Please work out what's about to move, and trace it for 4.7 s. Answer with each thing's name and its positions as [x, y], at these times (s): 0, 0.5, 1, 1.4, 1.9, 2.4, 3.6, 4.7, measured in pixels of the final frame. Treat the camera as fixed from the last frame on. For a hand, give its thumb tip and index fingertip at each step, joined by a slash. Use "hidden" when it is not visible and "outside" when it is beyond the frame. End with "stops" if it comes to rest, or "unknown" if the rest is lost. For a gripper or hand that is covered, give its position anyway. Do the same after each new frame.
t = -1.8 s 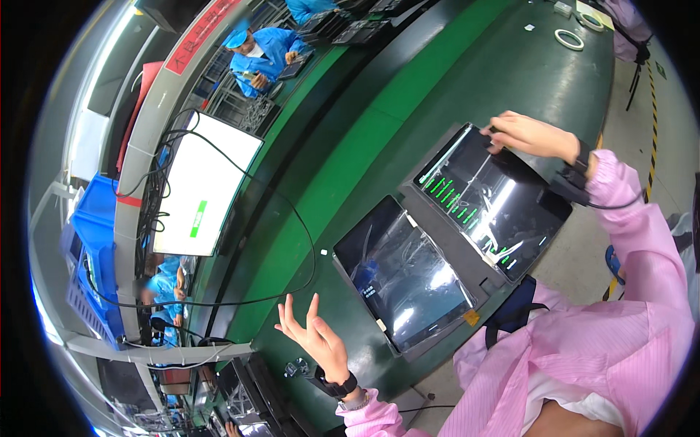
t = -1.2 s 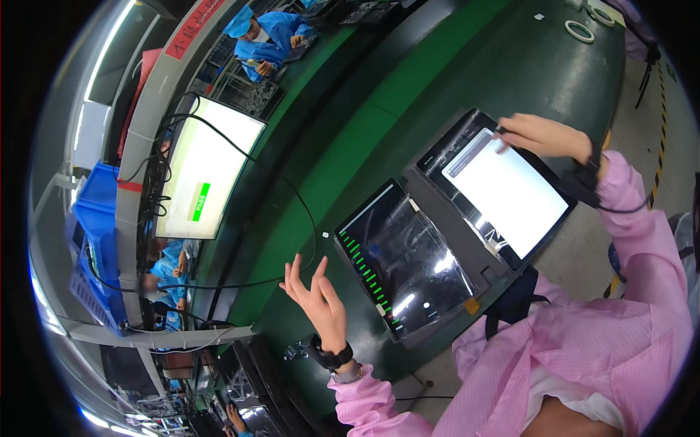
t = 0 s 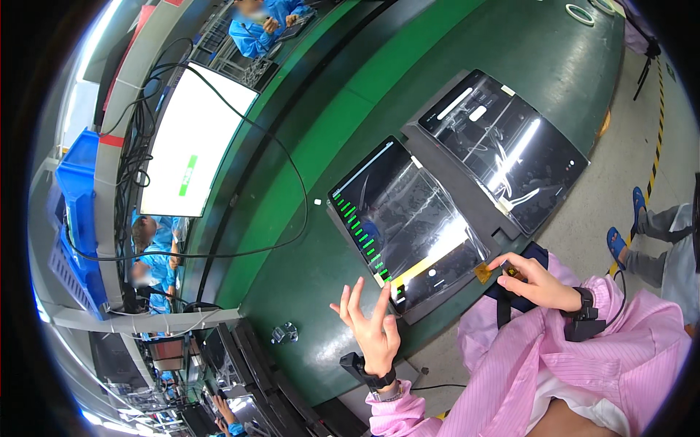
small yellow and black test dongle: [512, 271] [506, 271] [504, 270] [504, 269] [500, 271] [498, 270] [516, 254] [506, 271]
right hand: [500, 280]/[492, 269] [487, 278]/[483, 277] [484, 274]/[483, 275] [483, 274]/[485, 277] [483, 276]/[483, 278] [478, 274]/[479, 277] [495, 260]/[496, 254] [489, 280]/[488, 269]

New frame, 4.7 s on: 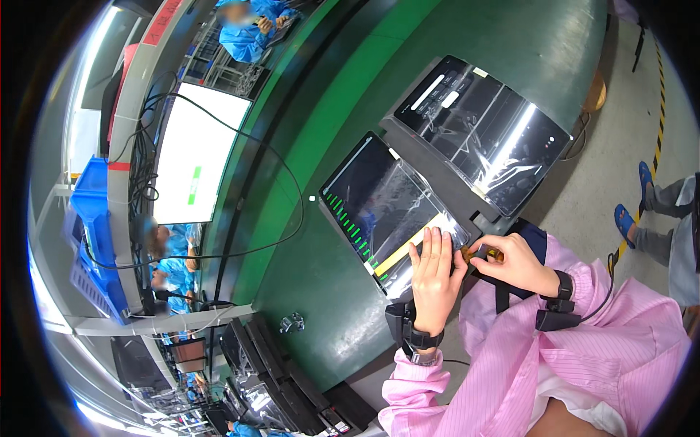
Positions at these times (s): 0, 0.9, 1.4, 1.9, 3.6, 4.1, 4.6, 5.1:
right hand: [475, 264]/[475, 253] [472, 261]/[478, 259] [473, 261]/[478, 261] [474, 261]/[480, 261] [467, 268]/[474, 261] [476, 65]/[481, 77] [555, 111]/[547, 120] [566, 143]/[560, 146]

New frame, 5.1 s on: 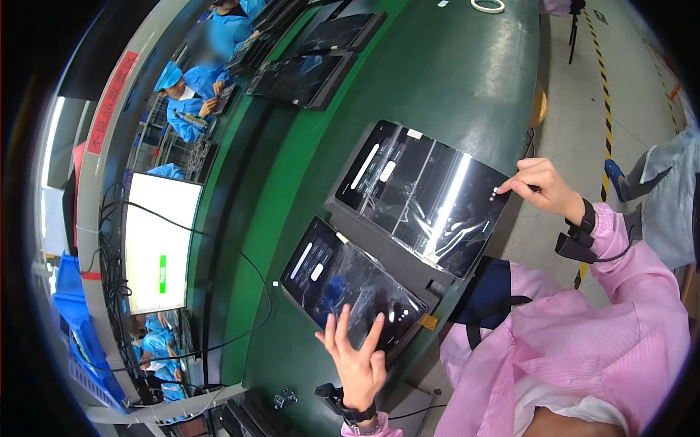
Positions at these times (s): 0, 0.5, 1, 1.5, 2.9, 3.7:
small yellow and black test dongle: [429, 322] [429, 322] [429, 322] [429, 322] [428, 319] [488, 149]
left hand: [382, 346]/[383, 319] [334, 324]/[339, 304] [330, 322]/[335, 299] [350, 302]/[354, 280] [400, 310]/[390, 282] [432, 302]/[403, 272]
right hand: [512, 186]/[506, 189] [493, 164]/[483, 168] [433, 181]/[441, 185] [442, 168]/[449, 173] [421, 321]/[424, 324] [486, 153]/[490, 165]

